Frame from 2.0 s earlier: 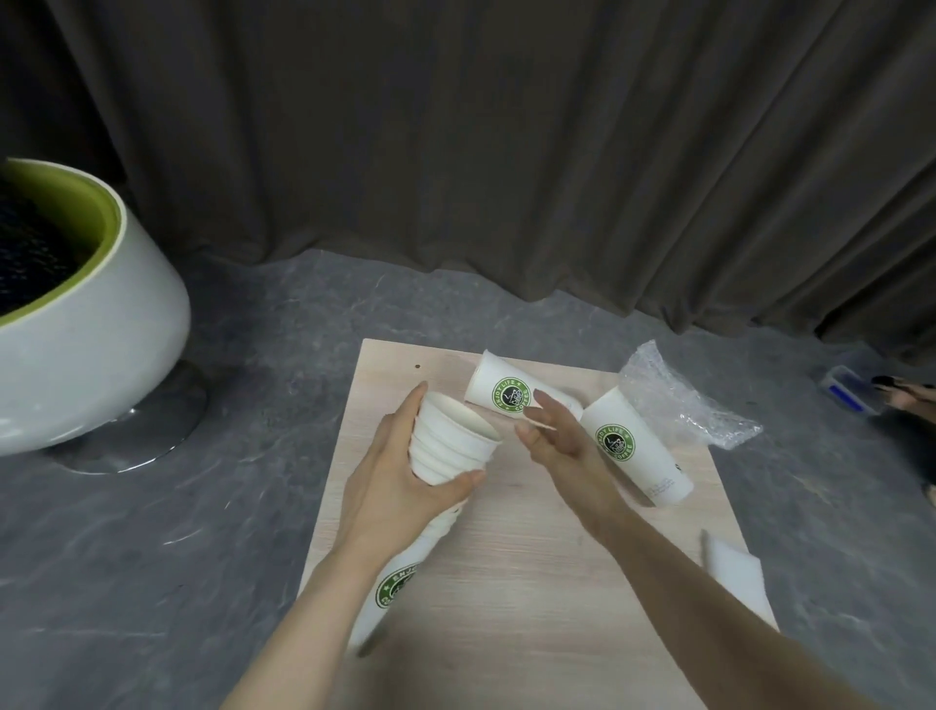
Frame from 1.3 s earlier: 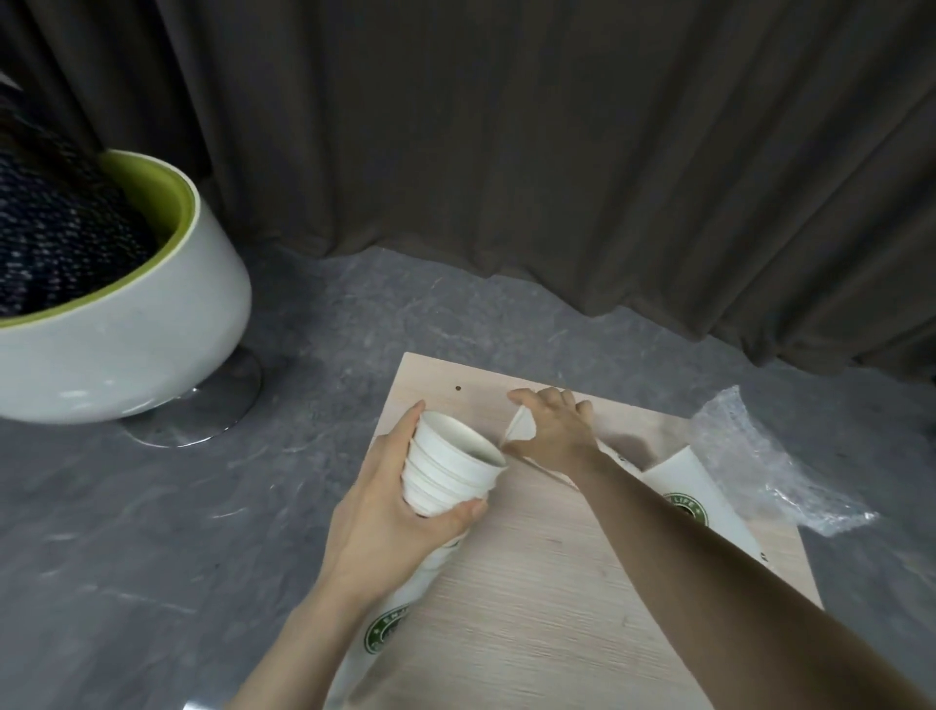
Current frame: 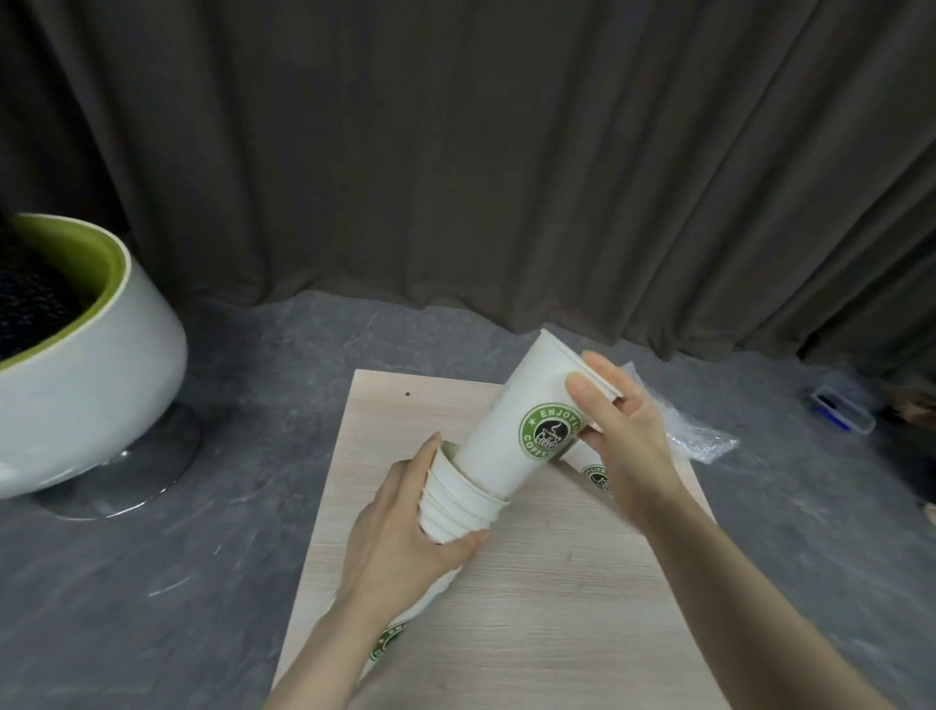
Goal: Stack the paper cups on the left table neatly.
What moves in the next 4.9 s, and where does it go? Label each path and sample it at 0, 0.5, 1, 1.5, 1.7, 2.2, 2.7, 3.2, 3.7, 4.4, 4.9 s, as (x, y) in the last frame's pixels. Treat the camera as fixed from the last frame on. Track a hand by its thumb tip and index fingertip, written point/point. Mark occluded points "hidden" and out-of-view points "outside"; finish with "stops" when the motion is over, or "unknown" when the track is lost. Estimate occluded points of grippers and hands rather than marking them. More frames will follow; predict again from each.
stack of white paper cups: (424, 564) (443, 543) (461, 522) (470, 512) (476, 504) (469, 498) (466, 522) (435, 552) (371, 567) (116, 610) hidden
white paper cup with green logo: (532, 417) (507, 445) (521, 445) hidden hidden hidden hidden hidden hidden hidden hidden
white paper cup with green logo: (592, 468) (592, 468) (592, 468) (592, 468) (592, 468) (602, 492) (634, 358) (514, 411) (378, 489) hidden hidden
left hand: (487, 538)/(440, 432) (518, 521)/(464, 414) (549, 506)/(483, 391) (536, 486)/(488, 388) (539, 492)/(491, 388) (532, 494)/(484, 390) (532, 504)/(489, 399) (514, 528)/(459, 410) (408, 538)/(373, 429) (56, 586)/(19, 429) unknown
right hand: (568, 387)/(577, 357) (507, 455)/(519, 414) (509, 468)/(525, 425) (565, 431)/(582, 402) (580, 451)/(587, 407) (560, 466)/(578, 424) (663, 332)/(699, 307) (516, 410)/(560, 354) (408, 531)/(450, 434) (151, 569)/(214, 400) unknown

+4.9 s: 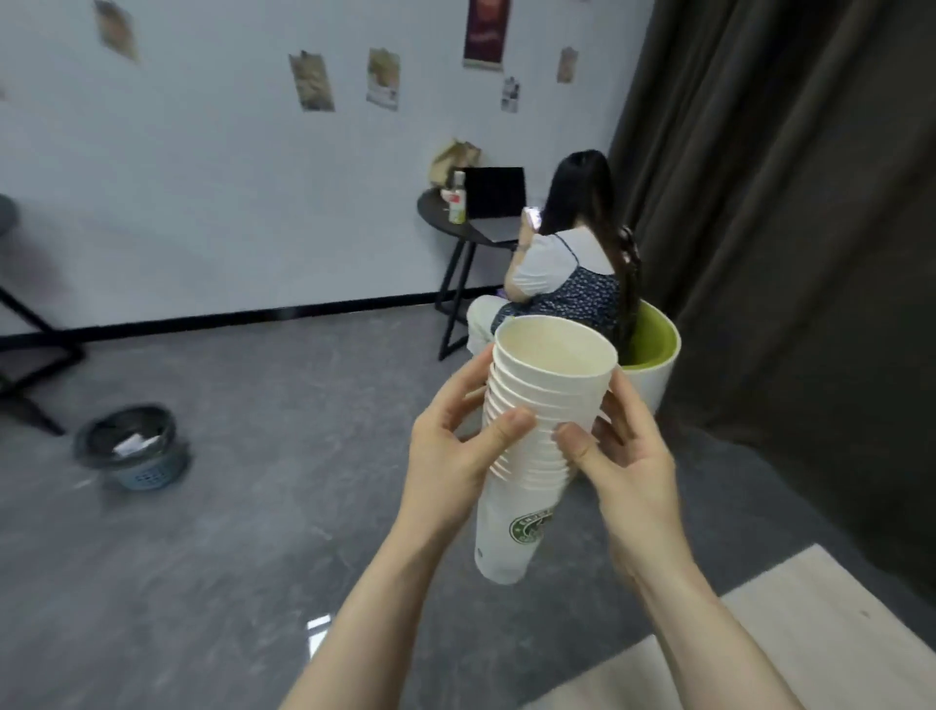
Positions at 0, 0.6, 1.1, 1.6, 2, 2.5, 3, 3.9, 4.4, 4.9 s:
stack of white paper cups: (534, 447) outside outside outside outside outside outside outside outside outside
left hand: (540, 417)/(507, 349) outside outside outside outside outside outside outside outside outside
right hand: (557, 436)/(596, 359) outside outside outside outside outside outside outside outside outside

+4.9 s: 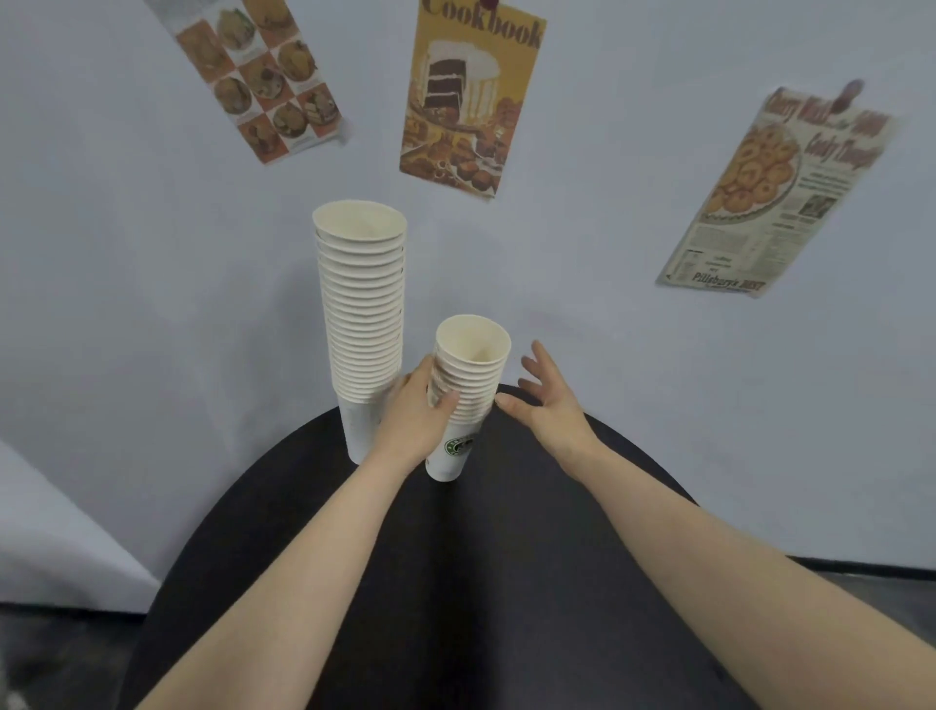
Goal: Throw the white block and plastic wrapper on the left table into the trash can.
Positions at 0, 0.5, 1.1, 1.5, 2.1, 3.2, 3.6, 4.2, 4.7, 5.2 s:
left hand: (459, 389)/(441, 357) (795, 533)/(757, 495) unknown
right hand: (497, 397)/(532, 342) (914, 640)/(881, 543) unknown

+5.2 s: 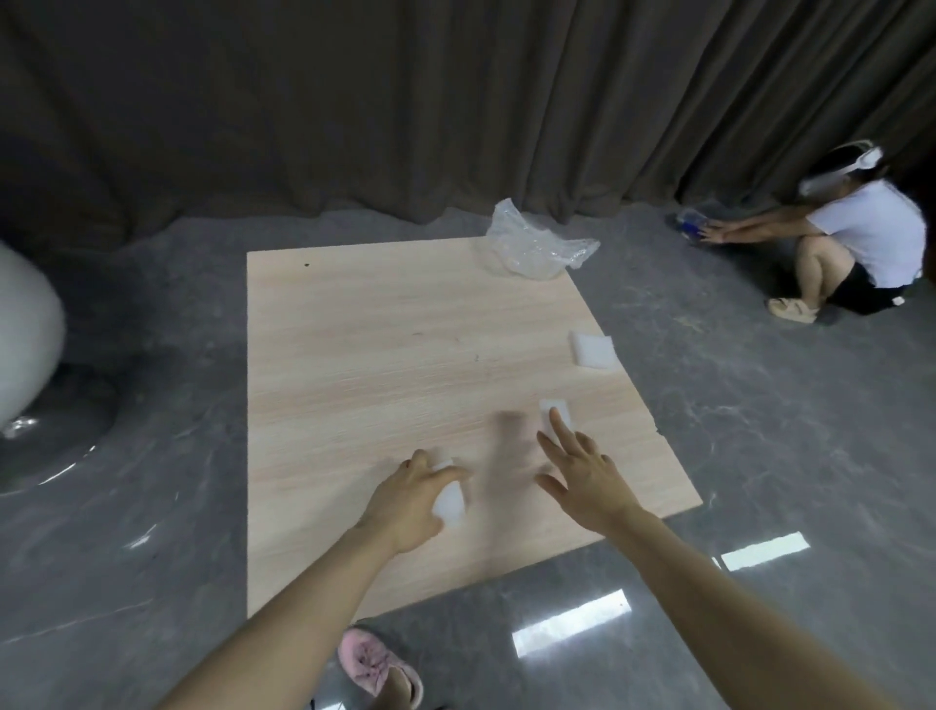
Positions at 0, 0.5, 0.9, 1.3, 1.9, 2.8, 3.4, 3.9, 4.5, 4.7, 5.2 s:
white foam block: (448, 495) (315, 494) outside hidden hidden hidden hidden hidden hidden hidden hidden
white foam block: (556, 419) (423, 429) (201, 609) outside hidden hidden hidden hidden hidden hidden hidden
left hand: (440, 514)/(469, 466) (316, 526)/(329, 462) outside unknown
right hand: (534, 472)/(537, 428) (440, 495)/(419, 456) (296, 631)/(214, 648) outside unknown

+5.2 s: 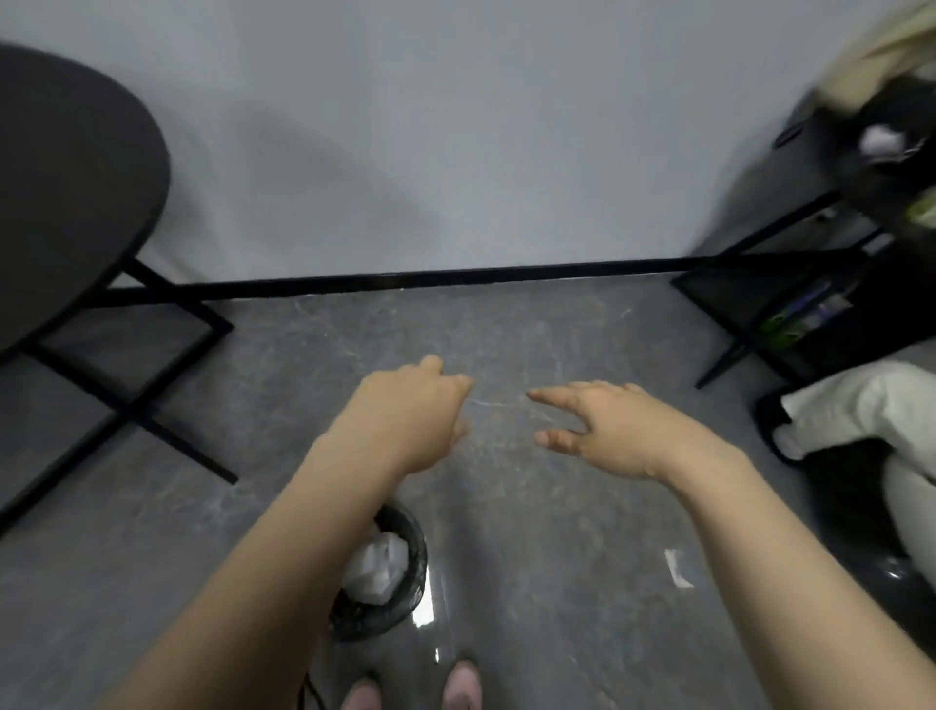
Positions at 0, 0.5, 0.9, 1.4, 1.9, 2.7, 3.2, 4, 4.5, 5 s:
left hand: (470, 412)/(466, 378) (927, 615)/(904, 505) unknown
right hand: (531, 427)/(520, 377) outside unknown

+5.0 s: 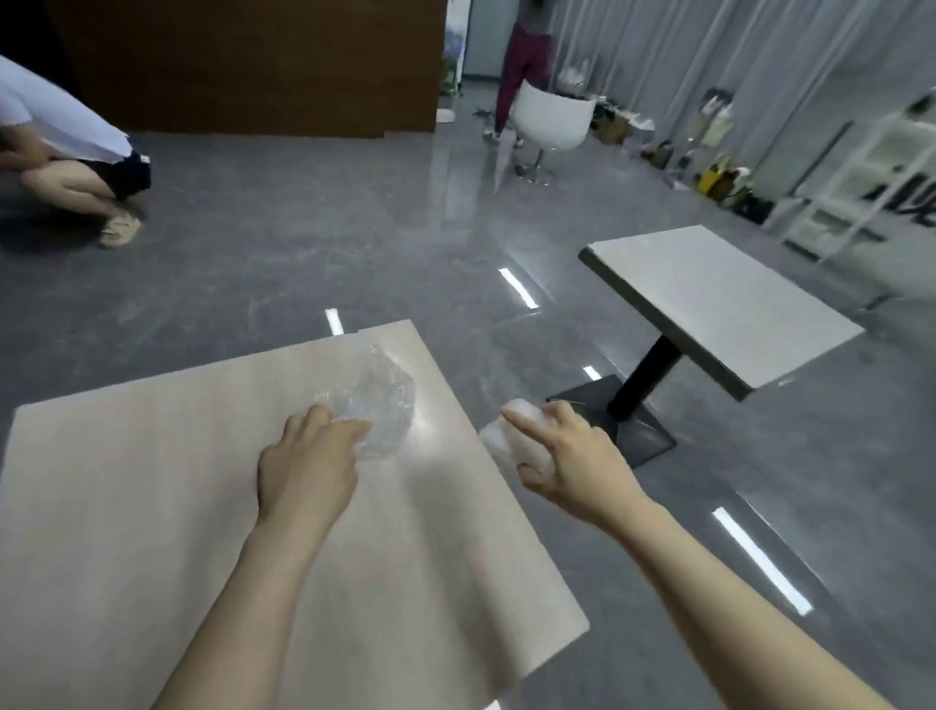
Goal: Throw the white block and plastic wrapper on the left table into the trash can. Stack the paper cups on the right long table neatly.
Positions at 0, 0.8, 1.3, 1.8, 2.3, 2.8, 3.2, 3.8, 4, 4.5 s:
clear plastic bubble wrapper: (369, 398) outside outside outside outside outside outside outside outside outside
white foam block: (515, 436) outside outside outside outside outside outside hidden hidden hidden
left hand: (338, 445)/(370, 412) outside outside outside outside outside outside outside outside outside
right hand: (521, 459)/(503, 402) outside outside outside outside outside outside outside outside outside

